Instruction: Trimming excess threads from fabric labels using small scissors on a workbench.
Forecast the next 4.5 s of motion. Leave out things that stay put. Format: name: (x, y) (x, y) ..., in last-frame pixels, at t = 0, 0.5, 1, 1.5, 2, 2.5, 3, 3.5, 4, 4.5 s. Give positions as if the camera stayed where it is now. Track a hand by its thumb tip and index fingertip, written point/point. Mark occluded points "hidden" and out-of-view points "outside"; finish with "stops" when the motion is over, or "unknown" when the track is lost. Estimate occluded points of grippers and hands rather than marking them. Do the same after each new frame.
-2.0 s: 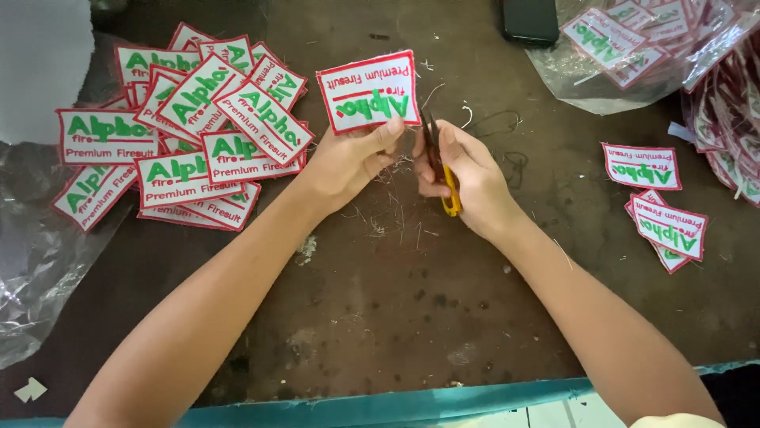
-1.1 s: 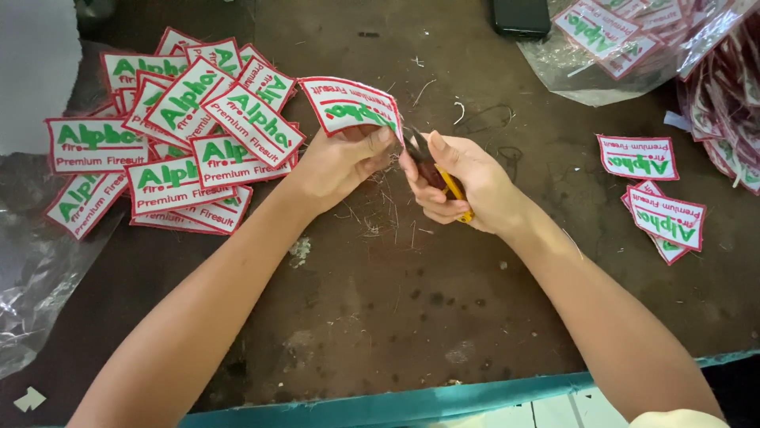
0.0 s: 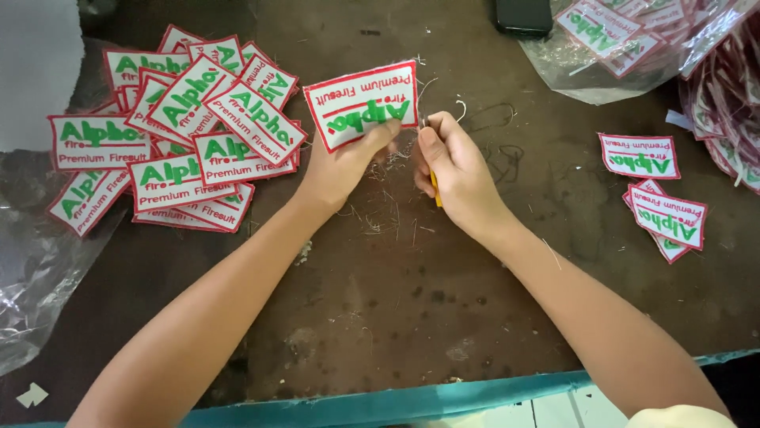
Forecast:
red-bordered Alpha fabric label: (362, 103) (369, 110) (368, 111) (365, 112) (371, 113) (380, 117) (379, 115) (360, 106) stops
small yellow-handled thread snips: (432, 170) hidden hidden hidden (431, 168) (438, 150) (444, 132) (422, 141) stops
left hand: (394, 130)/(390, 120) (409, 132)/(401, 129) (409, 133)/(400, 128) (408, 132)/(396, 127) (411, 135)/(399, 131) (421, 138)/(407, 133) (419, 138)/(406, 133) (400, 121)/(392, 122) stops
right hand: (428, 129)/(417, 143) (433, 128)/(415, 147) (434, 128)/(413, 149) (432, 126)/(413, 150) (438, 125)/(415, 144) (446, 119)/(422, 140) (455, 117)/(434, 144) (422, 134)/(414, 149) (426, 129)/(412, 150) (431, 126)/(414, 149)

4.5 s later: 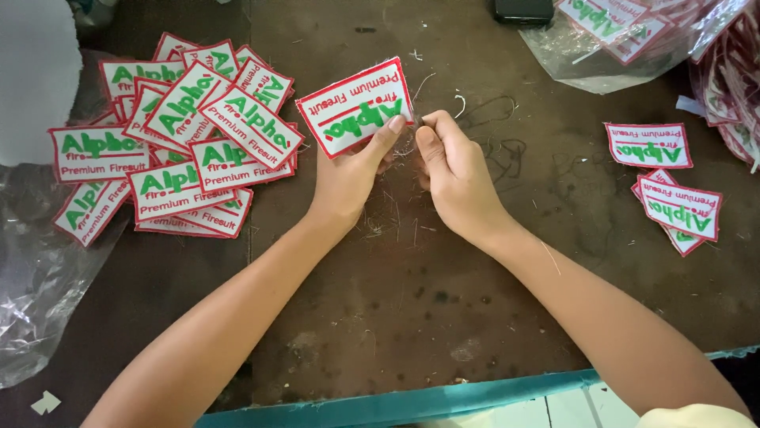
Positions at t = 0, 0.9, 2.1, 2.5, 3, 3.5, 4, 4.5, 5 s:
red-bordered Alpha fabric label: (356, 106) (358, 106) (367, 112) (371, 115) (378, 94) (338, 75) (361, 86) stops
small yellow-handled thread snips: (422, 138) (427, 131) hidden (428, 133) (463, 126) (418, 127) stops
left hand: (399, 120)/(392, 121) (400, 123)/(389, 122) (412, 128)/(394, 128) (416, 128)/(400, 128) (396, 149)/(402, 137) (377, 108)/(370, 107) (398, 119)/(388, 112) (399, 122)/(390, 115) (404, 125)/(395, 118)
right hand: (428, 124)/(413, 148) (437, 116)/(422, 144) (429, 126)/(415, 151) (440, 123)/(419, 151) (420, 126)/(421, 128) (423, 127)/(414, 144) (417, 130)/(412, 150) (420, 128)/(414, 151) (430, 121)/(421, 149)

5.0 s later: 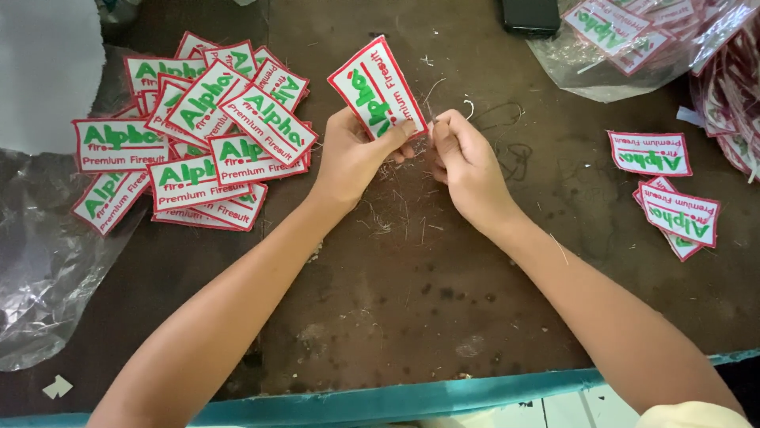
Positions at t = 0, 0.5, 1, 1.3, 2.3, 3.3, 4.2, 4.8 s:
red-bordered Alpha fabric label: (378, 90) (385, 98) (386, 98) (385, 97) (375, 91) (369, 89) (398, 130) (399, 132)

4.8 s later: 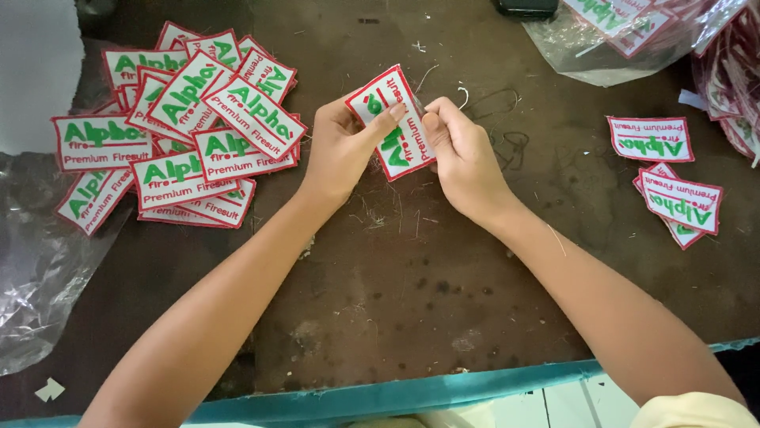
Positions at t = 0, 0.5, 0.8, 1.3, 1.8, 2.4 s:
red-bordered Alpha fabric label: (391, 122) (392, 123) (393, 124) (381, 136) (380, 140) (383, 142)
left hand: (403, 109)/(400, 111) (400, 111)/(399, 112) (402, 113)/(403, 109) (386, 123)/(398, 100) (399, 104)/(401, 113) (401, 107)/(406, 116)

